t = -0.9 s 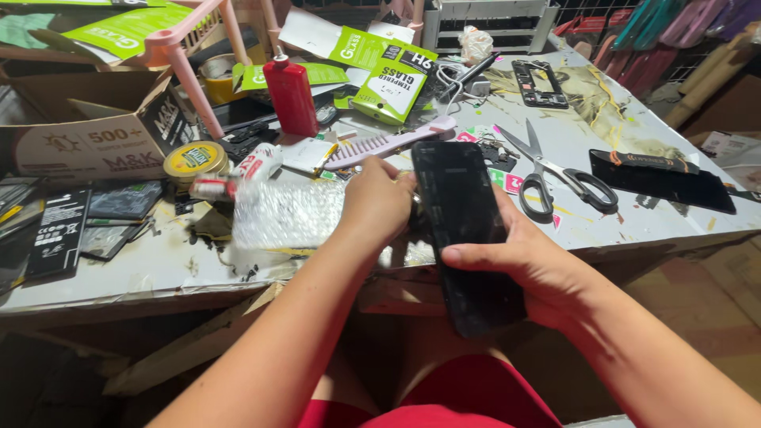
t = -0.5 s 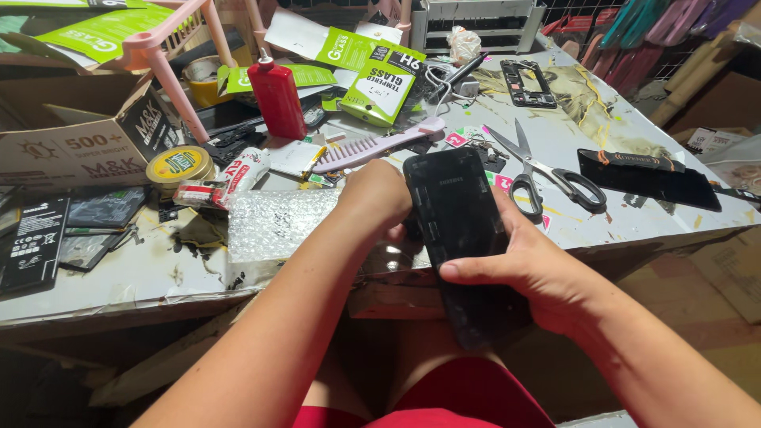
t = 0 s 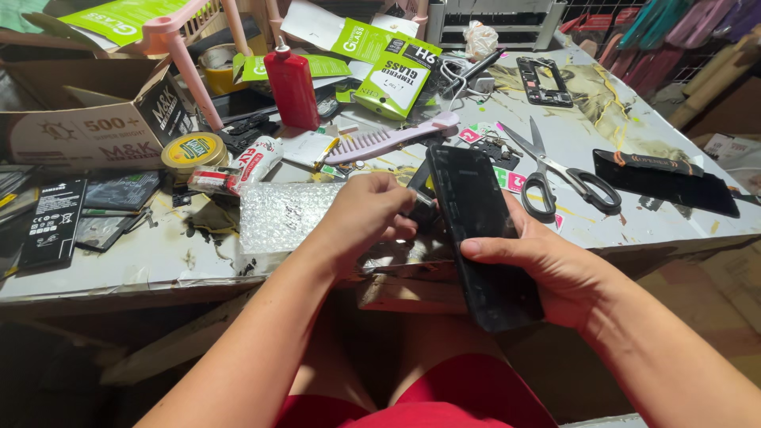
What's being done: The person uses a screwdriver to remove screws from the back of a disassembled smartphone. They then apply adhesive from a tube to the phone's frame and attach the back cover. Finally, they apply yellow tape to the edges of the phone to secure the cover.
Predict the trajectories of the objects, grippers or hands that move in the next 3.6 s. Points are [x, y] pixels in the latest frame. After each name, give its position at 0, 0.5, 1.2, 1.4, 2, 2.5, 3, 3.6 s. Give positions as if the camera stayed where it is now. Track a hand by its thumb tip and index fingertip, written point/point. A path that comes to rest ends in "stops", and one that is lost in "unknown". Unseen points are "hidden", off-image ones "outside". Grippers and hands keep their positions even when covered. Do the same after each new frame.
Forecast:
black smartphone: [483, 238] [496, 219] [559, 143] [589, 109] [574, 108] [587, 106] [565, 106] [564, 103]
strip of clear yellowish tape: hidden hidden [468, 94] [487, 94] [548, 95] [566, 87] hidden hidden
left hand: [412, 195]/[407, 204] [410, 218]/[400, 228] [480, 110]/[488, 80] [507, 100]/outside [545, 60]/[493, 48] [548, 70]/outside [514, 148]/[483, 134] [577, 142]/[544, 165]
right hand: [468, 249]/[457, 198] [477, 215]/[467, 186] [591, 113]/[557, 139] [631, 91]/[564, 115] [628, 77]/[540, 86] [611, 90]/[564, 106] [570, 118]/[525, 133] [588, 131]/[573, 123]

